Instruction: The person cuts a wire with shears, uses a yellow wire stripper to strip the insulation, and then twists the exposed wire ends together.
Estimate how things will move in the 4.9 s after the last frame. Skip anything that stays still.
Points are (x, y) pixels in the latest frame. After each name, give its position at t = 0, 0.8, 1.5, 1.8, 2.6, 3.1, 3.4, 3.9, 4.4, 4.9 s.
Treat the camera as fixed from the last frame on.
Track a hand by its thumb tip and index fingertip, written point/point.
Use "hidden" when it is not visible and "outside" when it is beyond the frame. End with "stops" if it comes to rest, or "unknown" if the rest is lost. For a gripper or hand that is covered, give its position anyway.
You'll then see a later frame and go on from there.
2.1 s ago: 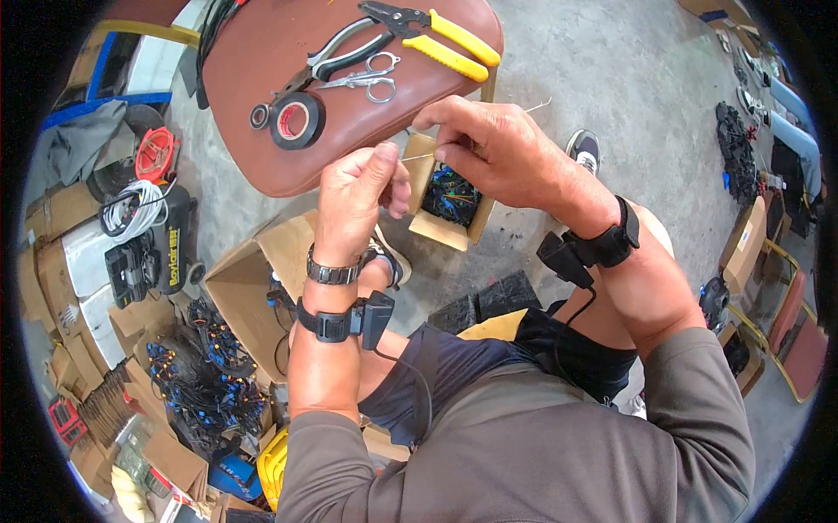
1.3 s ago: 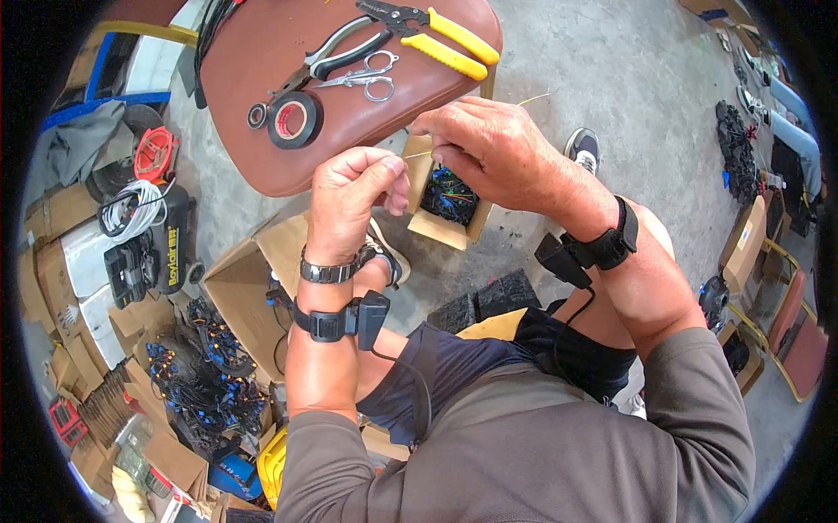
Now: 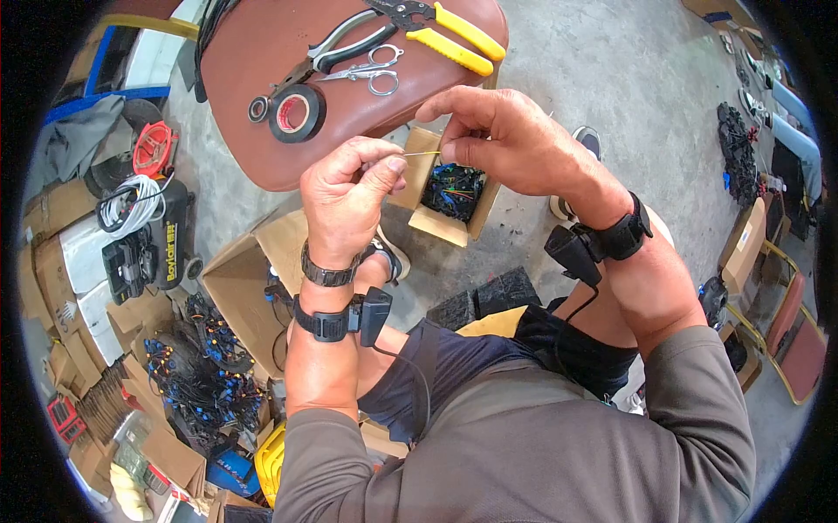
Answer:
right hand: (452, 150)/(424, 118) (449, 152)/(419, 125) (441, 152)/(416, 133) (445, 158)/(413, 121) (449, 147)/(414, 115) (449, 152)/(414, 123) (448, 153)/(415, 125) (449, 149)/(416, 123) (456, 150)/(414, 128) (458, 160)/(416, 135)

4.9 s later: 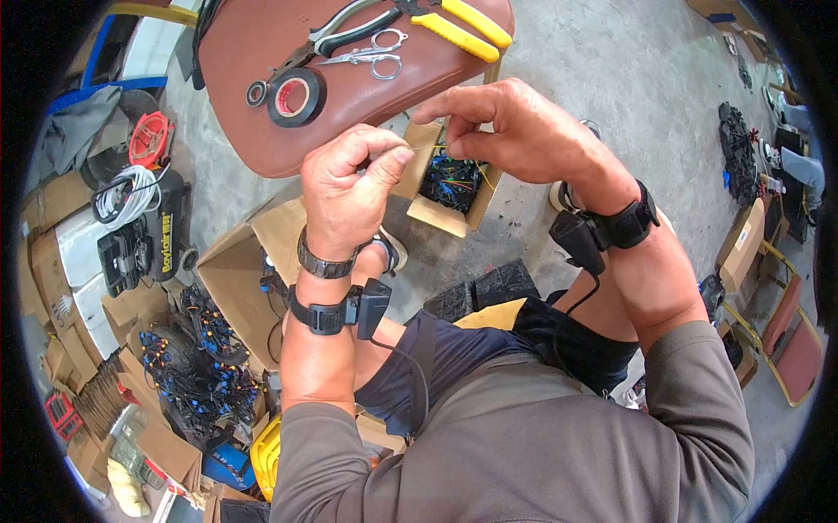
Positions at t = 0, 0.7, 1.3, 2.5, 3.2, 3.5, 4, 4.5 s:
thin yellow wire: (440, 148) (440, 147) (444, 136) (443, 184) (457, 178) (458, 165) (457, 175) (444, 174)
left hand: (403, 153)/(401, 150) (401, 154)/(399, 149) (391, 131)/(398, 128) (436, 161)/(444, 165) (452, 167)/(459, 166) (454, 173)/(457, 171) (459, 176)/(454, 172) (455, 164)/(450, 161)
right hand: (462, 146)/(419, 120) (456, 155)/(417, 131) (453, 140)/(410, 99) (446, 123)/(420, 92) (453, 119)/(429, 90) (451, 123)/(436, 101) stops

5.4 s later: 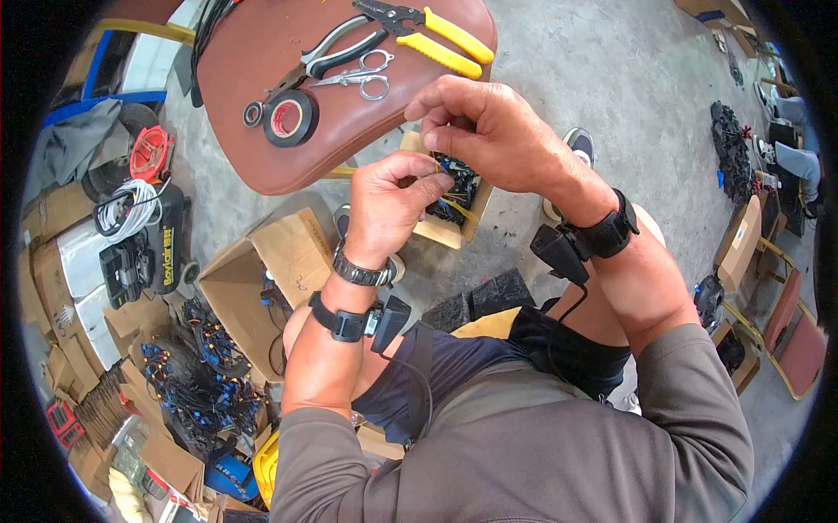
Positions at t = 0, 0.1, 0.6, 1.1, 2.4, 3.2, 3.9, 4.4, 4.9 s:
thin yellow wire: (444, 197) (444, 196) (446, 192) (436, 160) (430, 199) (442, 198) (435, 175) stops
left hand: (444, 182)/(443, 175) (444, 182)/(440, 177) (448, 184)/(437, 181) (439, 169)/(444, 168) (435, 165)/(428, 170) (436, 172)/(445, 174) (446, 185)/(436, 183) stops
right hand: (433, 137)/(415, 116) (432, 136)/(414, 114) (433, 134)/(414, 114) (436, 123)/(424, 102) (436, 128)/(422, 106) (438, 142)/(417, 121) (436, 151)/(410, 118) stops

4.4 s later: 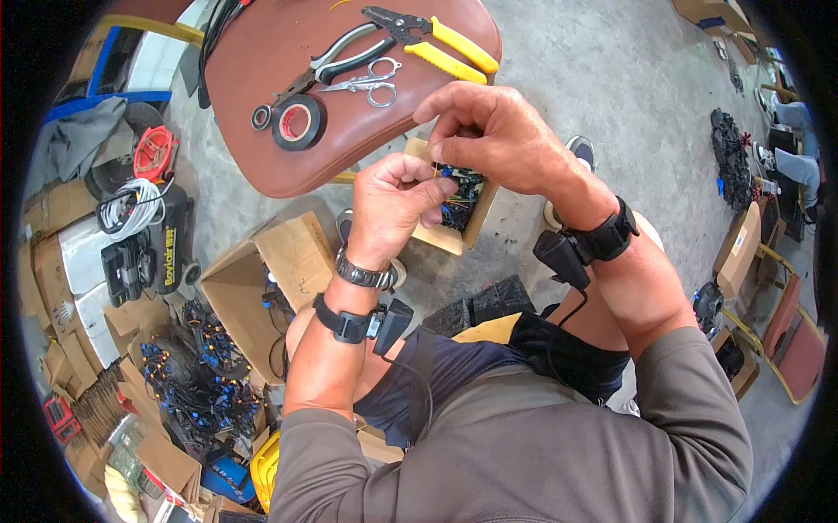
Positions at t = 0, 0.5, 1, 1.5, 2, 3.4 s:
left hand: (446, 185)/(439, 180) (447, 186)/(449, 181) (450, 193)/(441, 190) (451, 187)/(442, 182) (446, 182)/(454, 178) (449, 190)/(457, 186)
right hand: (438, 153)/(418, 122) (440, 154)/(420, 123) (438, 160)/(416, 133) (439, 155)/(420, 126) (440, 151)/(423, 125) (443, 160)/(423, 140)

